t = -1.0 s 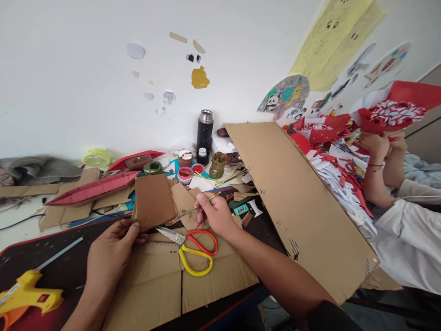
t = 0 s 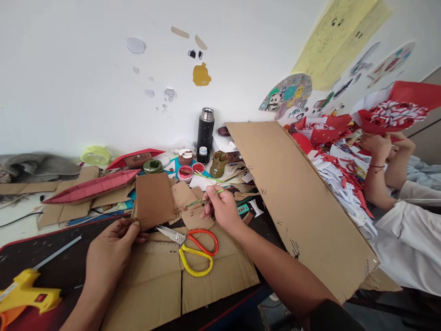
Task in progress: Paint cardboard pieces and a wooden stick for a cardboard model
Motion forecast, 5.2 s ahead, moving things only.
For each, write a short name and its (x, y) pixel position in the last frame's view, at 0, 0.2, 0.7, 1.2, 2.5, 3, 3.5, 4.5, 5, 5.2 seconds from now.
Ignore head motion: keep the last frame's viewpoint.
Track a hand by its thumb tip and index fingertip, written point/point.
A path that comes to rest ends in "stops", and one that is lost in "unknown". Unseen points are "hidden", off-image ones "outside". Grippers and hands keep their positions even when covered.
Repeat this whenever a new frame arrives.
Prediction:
thin green paintbrush: (200, 202) (199, 195) (196, 204) (171, 207) (181, 194) (167, 187) (187, 186) (194, 210) (183, 194) (179, 185)
right hand: (206, 184)/(204, 199) (202, 182)/(201, 197) (198, 187)/(198, 203) (174, 191)/(174, 207) (184, 174)/(187, 190) (170, 170)/(170, 186) (189, 169)/(191, 183) (194, 194)/(196, 212) (184, 175)/(185, 192) (183, 172)/(184, 188)

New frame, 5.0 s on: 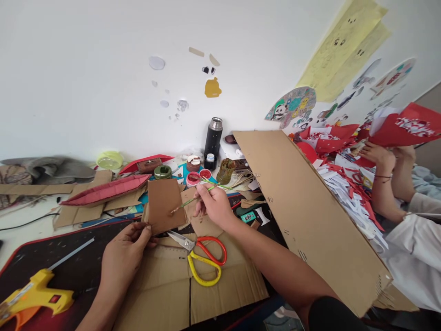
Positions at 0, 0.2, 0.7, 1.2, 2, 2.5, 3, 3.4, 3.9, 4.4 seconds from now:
thin green paintbrush: (193, 200) (190, 191) (187, 191) (185, 202) (175, 178) (191, 179) (175, 185) (179, 207) (170, 202) (179, 209)
right hand: (195, 182)/(194, 198) (195, 179)/(193, 194) (189, 176)/(188, 191) (187, 184)/(187, 199) (175, 165)/(173, 177) (193, 166)/(191, 178) (172, 173)/(171, 186) (179, 195)/(179, 210) (171, 188)/(171, 203) (182, 195)/(179, 210)

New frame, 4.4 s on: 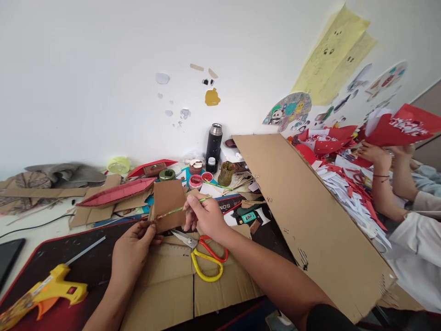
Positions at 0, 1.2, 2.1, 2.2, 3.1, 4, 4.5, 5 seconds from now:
thin green paintbrush: (182, 208) (178, 206) (176, 199) (183, 190) (187, 182) (177, 189) (192, 174) (195, 189)
right hand: (185, 194)/(183, 209) (183, 189)/(183, 204) (178, 187)/(178, 200) (182, 181)/(182, 193) (196, 167)/(192, 179) (174, 180)/(172, 193) (200, 162)/(194, 175) (197, 177)/(196, 192)

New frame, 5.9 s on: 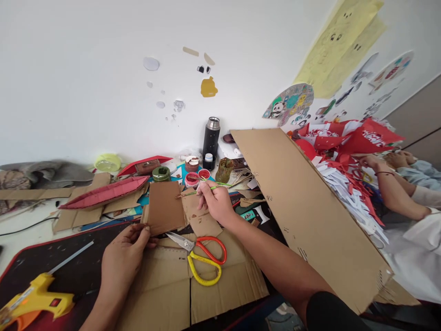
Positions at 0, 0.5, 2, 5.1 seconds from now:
thin green paintbrush: (200, 190) (208, 202) (211, 209) (215, 218)
right hand: (200, 181)/(197, 195) (210, 188)/(206, 203) (217, 194)/(214, 209) (222, 199)/(218, 214)

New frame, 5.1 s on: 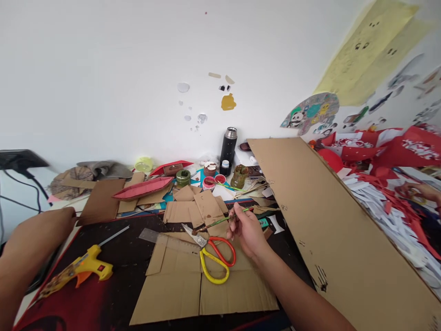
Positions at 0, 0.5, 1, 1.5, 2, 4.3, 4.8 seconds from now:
thin green paintbrush: (226, 219) (229, 204) (251, 182) (253, 176) (226, 156) (217, 151) (217, 154)
right hand: (234, 201)/(230, 216) (246, 187)/(240, 201) (267, 169)/(259, 182) (266, 165)/(257, 176) (229, 142)/(227, 155) (210, 143)/(205, 150) (215, 240)/(217, 241)

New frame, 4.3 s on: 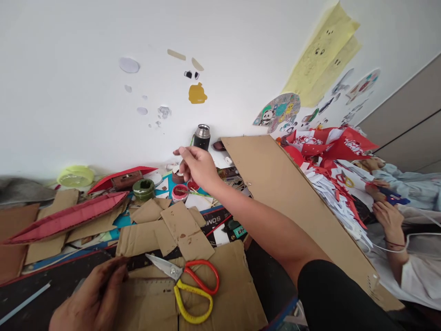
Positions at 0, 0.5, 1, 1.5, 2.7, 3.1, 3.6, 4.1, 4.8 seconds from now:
scissors with red and yellow handles: (184, 280) (184, 280) (184, 275) (188, 266) (228, 235) (226, 235) (225, 234) (227, 232) (219, 233)
small paint-stained cardboard strip: (186, 231) (186, 231) (186, 231) (186, 231) (206, 248) (185, 223) (181, 224) (177, 222) (177, 222)
creased flat cardboard sheet: (178, 300) (178, 300) (178, 300) (178, 300) (178, 300) (178, 300) (178, 300) (178, 300) (176, 315)
left hand: (118, 272)/(124, 264) (111, 271)/(120, 278) (140, 262)/(142, 258) (132, 245)/(131, 237) (197, 241)/(212, 230) (174, 238)/(180, 213) (171, 235)/(182, 212) (173, 278)/(181, 241) outside/(216, 298)
right hand: (178, 146)/(172, 155) (194, 268)/(197, 267) (193, 297)/(196, 276) (201, 290)/(200, 272) (228, 253)/(228, 248) (227, 252)/(227, 247) (226, 253)/(227, 247) (227, 252)/(228, 247) (220, 252)/(222, 247)

